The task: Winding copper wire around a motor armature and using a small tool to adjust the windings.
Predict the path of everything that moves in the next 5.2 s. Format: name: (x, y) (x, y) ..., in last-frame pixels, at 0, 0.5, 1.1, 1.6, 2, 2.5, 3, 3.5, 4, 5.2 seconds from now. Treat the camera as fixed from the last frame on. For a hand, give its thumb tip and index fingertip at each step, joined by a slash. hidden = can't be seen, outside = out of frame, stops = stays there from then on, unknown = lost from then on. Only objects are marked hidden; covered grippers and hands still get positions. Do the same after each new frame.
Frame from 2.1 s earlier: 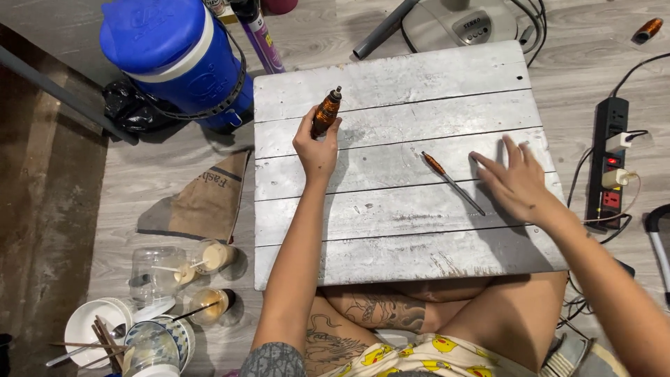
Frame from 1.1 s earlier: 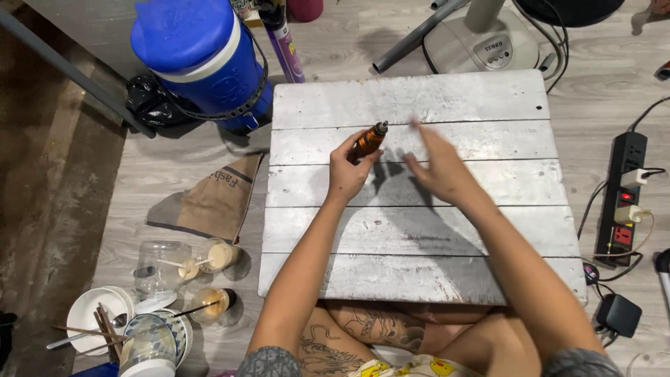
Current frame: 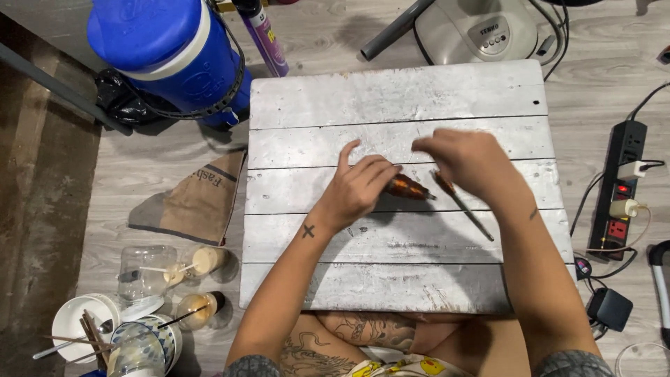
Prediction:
copper-wound motor armature: (398, 184) (373, 157) (392, 170) (398, 182) (376, 160) (401, 188) (381, 160) (386, 159) (402, 182) (382, 161)
thin metal rod tool with copper coil: (462, 204) (465, 219) (435, 201) (411, 205) (426, 188) (426, 224) (396, 194) (394, 215) (393, 240) (378, 213)
left hand: (380, 171)/(397, 168) (361, 165)/(367, 139) (382, 164)/(391, 148) (384, 171)/(399, 162) (374, 162)/(374, 139) (397, 180)/(404, 164) (366, 158)/(375, 140) (381, 159)/(381, 138) (389, 174)/(404, 160) (385, 165)/(389, 146)
right hand: (432, 147)/(421, 147) (391, 215)/(386, 212) (414, 183)/(397, 164) (442, 145)/(425, 144) (409, 213)/(392, 204) (434, 126)/(425, 126) (402, 214)/(392, 212) (407, 191)/(404, 186) (426, 132)/(422, 132) (400, 182)/(400, 184)

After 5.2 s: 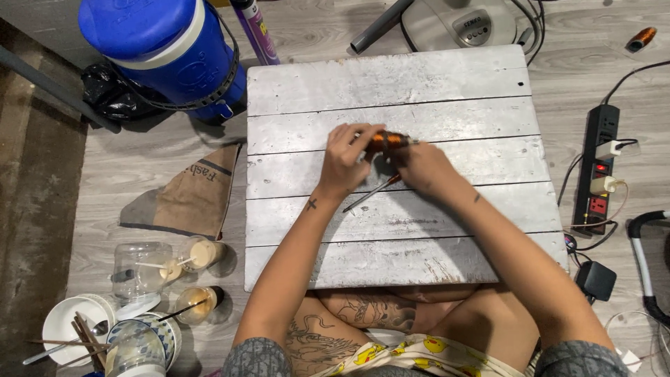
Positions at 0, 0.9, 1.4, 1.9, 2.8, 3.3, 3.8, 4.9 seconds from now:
copper-wound motor armature: (377, 140) (366, 132) (392, 158) (399, 164) (351, 118) (359, 121) (372, 124) (382, 137)
thin metal rod tool with copper coil: (375, 191) (364, 210) (387, 204) (390, 205) (390, 205) (390, 205) (390, 205) (411, 183)
left hand: (380, 145)/(384, 125) (360, 145)/(360, 119) (386, 147)/(393, 143) (402, 168)/(401, 142) (363, 126)/(351, 108) (369, 126)/(360, 113) (363, 129)/(363, 124) (389, 137)/(382, 143)
right hand: (394, 163)/(393, 166) (380, 182)/(385, 185) (422, 136)/(406, 139) (420, 125)/(412, 128) (378, 176)/(366, 183) (379, 175)/(369, 183) (375, 179)/(370, 188) (396, 136)/(397, 136)

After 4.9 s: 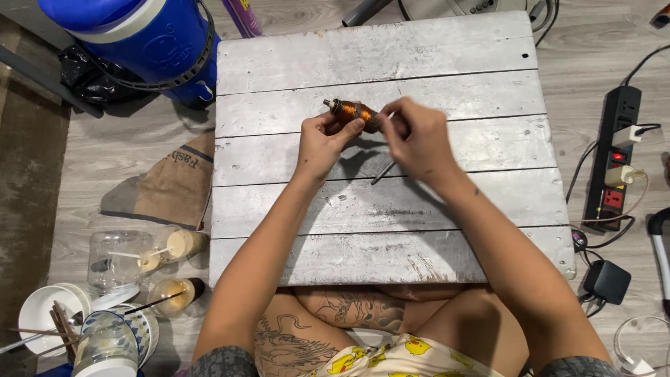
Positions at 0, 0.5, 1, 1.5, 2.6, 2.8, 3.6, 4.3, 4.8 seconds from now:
copper-wound motor armature: (362, 116) (351, 109) (369, 131) (348, 103) (336, 105) (343, 120) (343, 103) (359, 112) (356, 122)
thin metal rod tool with copper coil: (387, 169) (373, 182) (417, 150) (421, 142) (423, 171) (424, 176) (433, 158) (445, 157) (445, 157)
left hand: (370, 116)/(364, 124) (336, 101)/(342, 110) (371, 138)/(367, 134) (329, 103)/(338, 106) (312, 102)/(331, 102) (329, 107)/(343, 110) (318, 98)/(336, 104) (361, 109)/(359, 109) (344, 108)/(352, 113)
right hand: (380, 115)/(382, 115) (362, 132)/(356, 128) (402, 92)/(408, 93) (356, 141)/(353, 137) (359, 144)/(352, 142) (387, 110)/(385, 93) (357, 143)/(353, 140) (358, 140)/(363, 139) (382, 113)/(384, 111)

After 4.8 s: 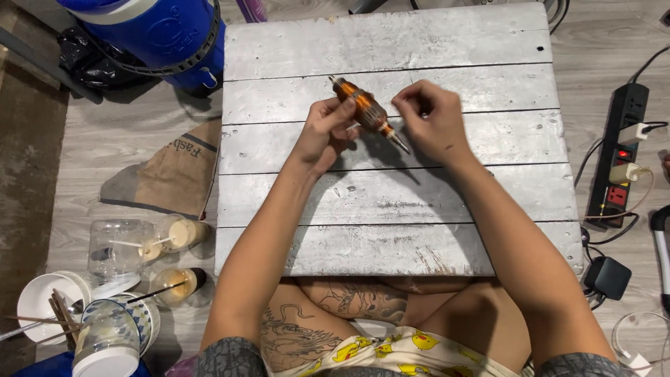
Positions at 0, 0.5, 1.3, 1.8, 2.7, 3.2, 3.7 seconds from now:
thin metal rod tool with copper coil: (459, 148) (459, 148) (482, 150) (462, 134) (488, 119) (471, 113) (471, 113)
left hand: (356, 97)/(362, 102) (371, 102)/(366, 98) (362, 102)/(368, 103) (376, 106)/(369, 100) (367, 108)/(368, 105) (354, 91)/(358, 95) (350, 90)/(360, 95)
right hand: (393, 103)/(396, 101) (380, 120)/(382, 119) (396, 103)/(398, 104) (385, 114)/(388, 115) (406, 88)/(410, 89) (367, 134)/(366, 130) (369, 131)/(358, 130)

